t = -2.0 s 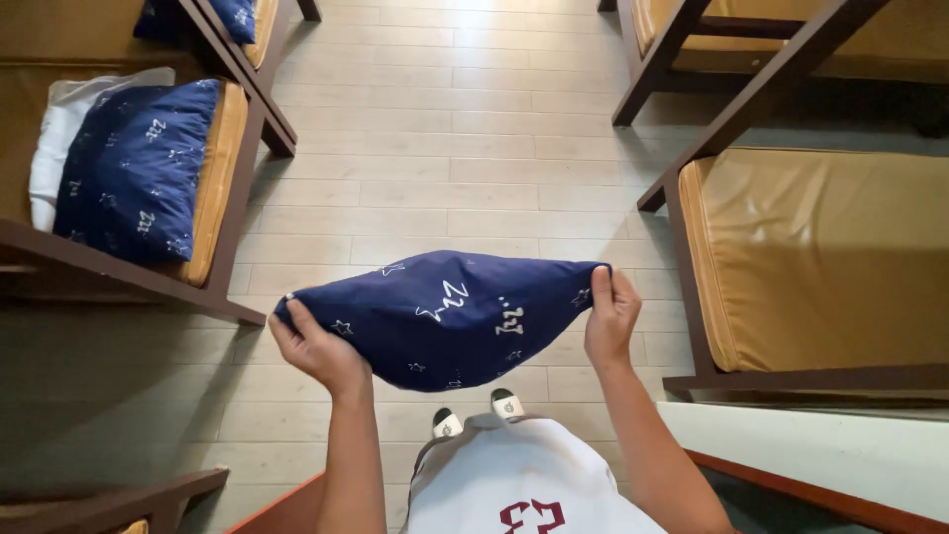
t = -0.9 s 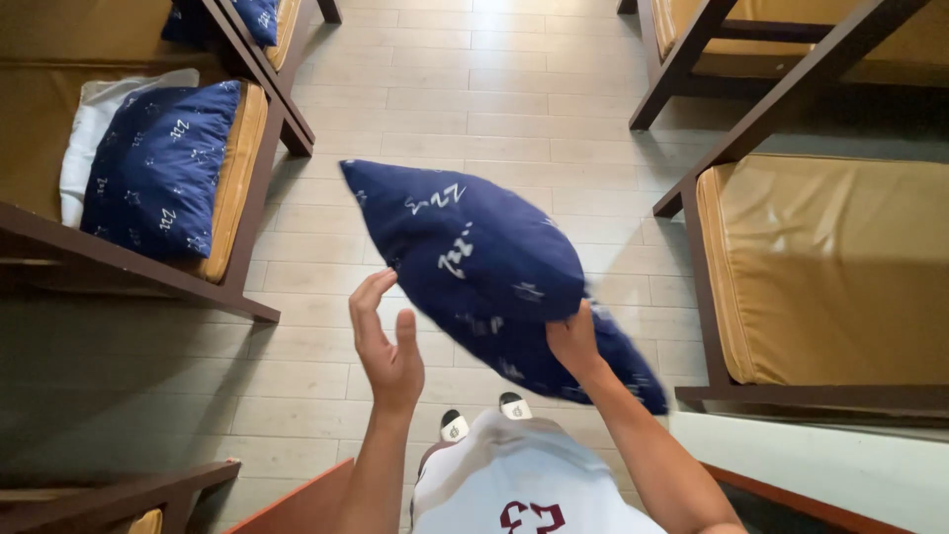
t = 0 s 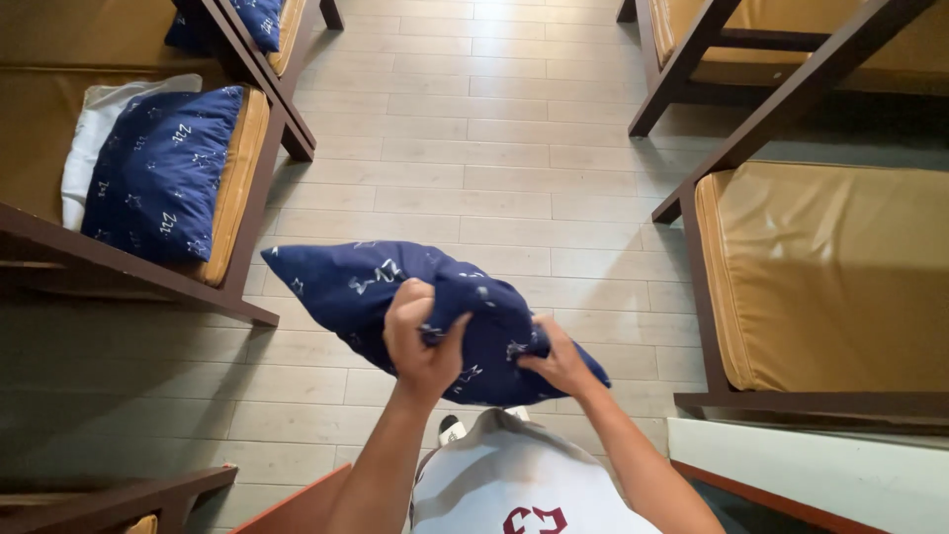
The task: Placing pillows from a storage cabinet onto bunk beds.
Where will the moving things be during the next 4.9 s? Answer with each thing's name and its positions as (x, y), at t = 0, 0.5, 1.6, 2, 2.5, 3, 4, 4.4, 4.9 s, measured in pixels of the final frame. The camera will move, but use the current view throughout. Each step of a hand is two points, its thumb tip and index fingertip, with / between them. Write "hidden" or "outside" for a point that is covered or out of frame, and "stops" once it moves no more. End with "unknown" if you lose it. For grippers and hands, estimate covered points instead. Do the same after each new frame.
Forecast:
navy star-print pillow: (430, 319) (456, 319) (375, 314) (519, 323) (560, 344) (472, 294) (496, 272) (435, 301) (400, 299)
left hand: (451, 305)/(419, 295) (429, 286)/(409, 287) (167, 274)/(164, 260) (334, 306)/(327, 305) (518, 336)/(485, 296) (390, 281)/(394, 262) (401, 322)/(405, 302) (379, 311)/(381, 292) (338, 318)/(354, 292)
right hand: (517, 360)/(526, 333) (523, 346)/(519, 350) (530, 315)/(528, 301) (535, 315)/(548, 304) (531, 344)/(550, 312) (560, 352)/(580, 308) (575, 271)/(573, 249) (571, 295)/(568, 280) (541, 361)/(543, 353)

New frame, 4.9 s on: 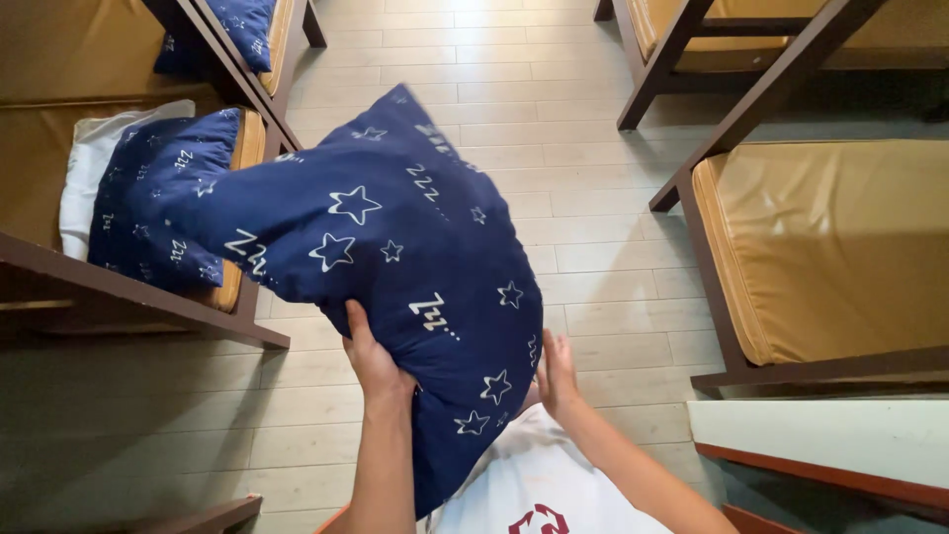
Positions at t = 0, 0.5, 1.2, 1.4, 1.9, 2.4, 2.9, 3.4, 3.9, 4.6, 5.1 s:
navy star-print pillow: (408, 282) (401, 229) (492, 206) (474, 165) (412, 103) outside outside outside outside outside outside
left hand: (350, 304)/(361, 282) (315, 290)/(341, 263) (419, 195)/(406, 189) (405, 168)/(394, 155) (375, 125)/(398, 131) outside/(414, 6) outside outside outside outside outside
right hand: (548, 337)/(549, 332) (576, 263)/(540, 270) (475, 159)/(478, 154) (461, 147)/(465, 135) (453, 155)/(426, 121) outside outside outside outside outside outside

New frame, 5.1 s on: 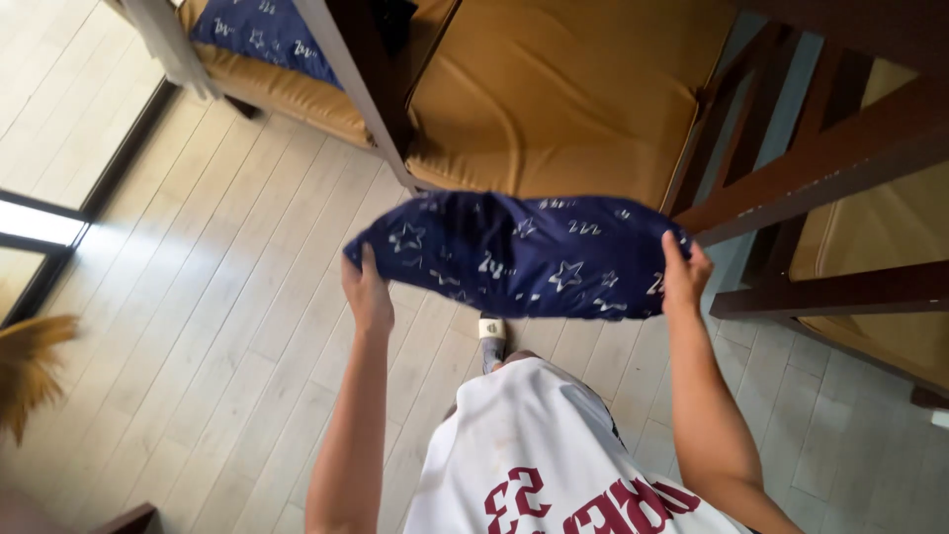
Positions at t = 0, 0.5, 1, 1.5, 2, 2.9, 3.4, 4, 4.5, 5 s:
navy star-print pillow: (519, 255) (541, 169) (541, 169) (541, 169) (541, 169) (541, 169) hidden hidden hidden hidden
left hand: (365, 247)/(369, 238) (363, 162)/(353, 162) (438, 205)/(440, 188) (522, 245)/(553, 220) (587, 366)/(625, 342) outside outside outside outside outside
right hand: (669, 234)/(669, 232) (630, 208)/(641, 214) (530, 267)/(554, 261) (554, 292)/(604, 307) (615, 401)/(665, 421) outside outside outside outside outside

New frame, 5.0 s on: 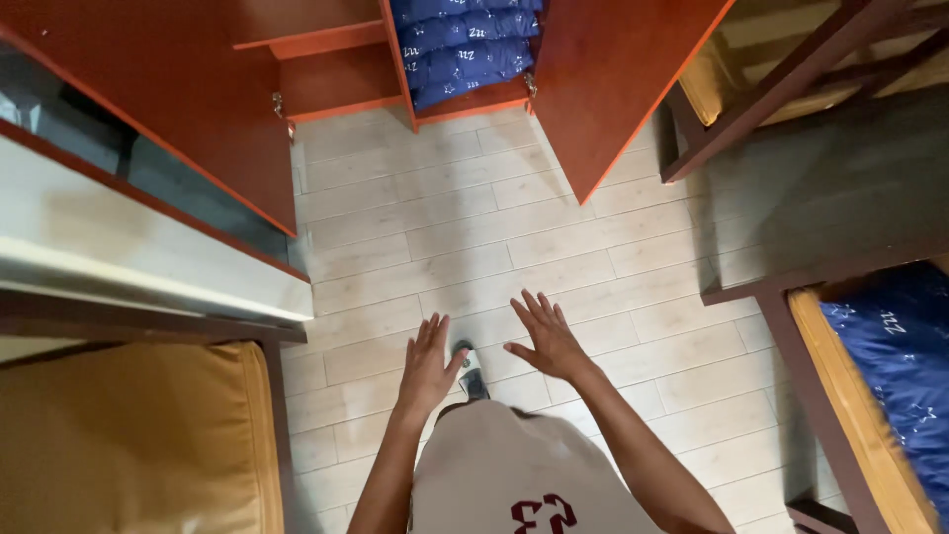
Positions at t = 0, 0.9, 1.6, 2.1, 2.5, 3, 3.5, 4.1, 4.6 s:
navy star-print pillow: (463, 7) (463, 7) (463, 7) (463, 7) (463, 7) (483, 15) outside (606, 85) (609, 269)
left hand: (465, 351)/(444, 317) (478, 202)/(462, 174) (490, 127)/(479, 100) (473, 127)/(467, 127) (478, 77)/(479, 99) (449, 69)/(464, 85) (455, 22)/(450, 25) (477, 191)/(492, 191) (578, 235)/(596, 261)
right hand: (506, 349)/(515, 301) (511, 213)/(521, 178) (519, 127)/(536, 100) (495, 149)/(519, 124) (499, 138)/(528, 118) (499, 138)/(527, 118) (501, 140)/(527, 126) (647, 273)/(664, 276) (545, 438)/(569, 460)

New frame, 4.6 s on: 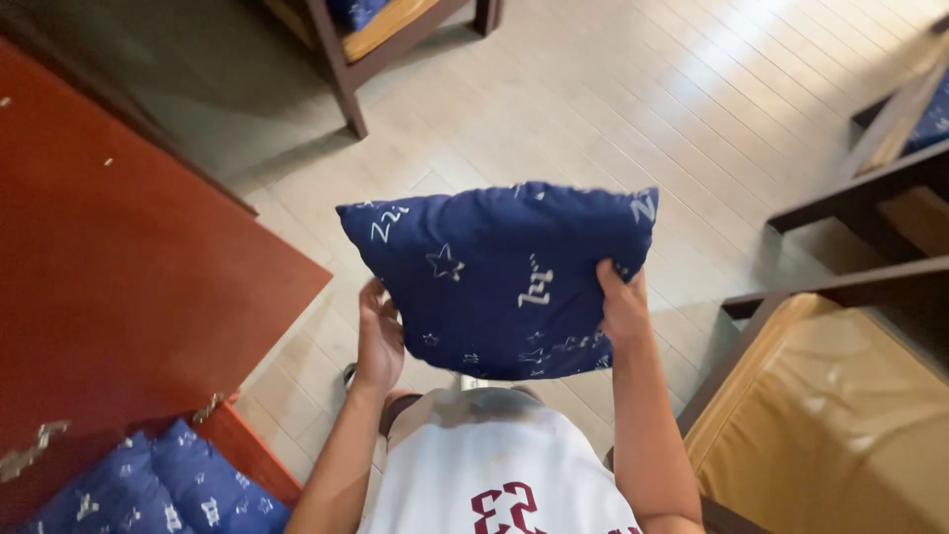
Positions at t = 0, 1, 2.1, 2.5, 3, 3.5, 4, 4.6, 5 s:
navy star-print pillow: (501, 279) (597, 319) (536, 325) (522, 333) (598, 324) (487, 327) (497, 377) (512, 376) (509, 448)
left hand: (379, 316)/(389, 284) (517, 315)/(499, 273) (470, 295)/(461, 291) (485, 312)/(483, 301) (352, 307)/(355, 310) (359, 259)/(365, 247) (441, 311)/(416, 262) (397, 296)/(408, 281) (396, 301)/(409, 307)
right hand: (600, 260)/(599, 231) (484, 346)/(494, 305) (516, 304)/(521, 300) (491, 332)/(494, 312) (817, 305)/(782, 275) (650, 250)/(688, 225) (582, 310)/(555, 279) (620, 285)/(598, 265) (565, 342)/(623, 286)

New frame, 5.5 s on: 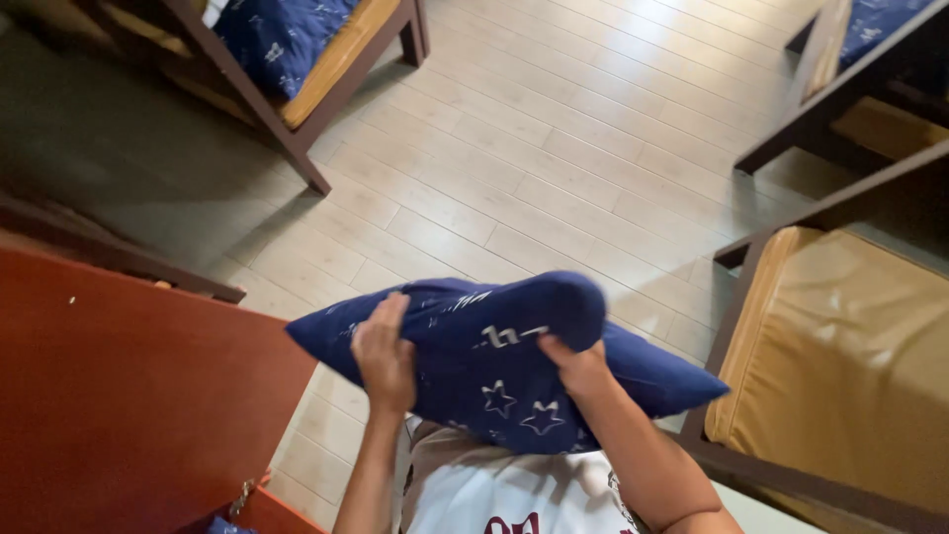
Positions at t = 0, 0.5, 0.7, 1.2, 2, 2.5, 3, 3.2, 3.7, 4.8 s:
navy star-print pillow: (504, 363) (545, 377) (501, 395) (552, 418) (575, 217) (601, 156) (597, 6) outside outside outside
left hand: (410, 338)/(401, 298) (375, 353)/(409, 339) (369, 361)/(390, 349) (536, 319)/(522, 339) (548, 187)/(563, 176) (603, 119)/(597, 92) (528, 14)/(564, 30) outside/(574, 5) outside outside
right hand: (534, 342)/(537, 310) (706, 384)/(688, 346) (799, 436)/(725, 392) (557, 356)/(546, 341) (602, 240)/(628, 171) (616, 103)/(619, 90) (703, 12)/(684, 43) outside outside outside

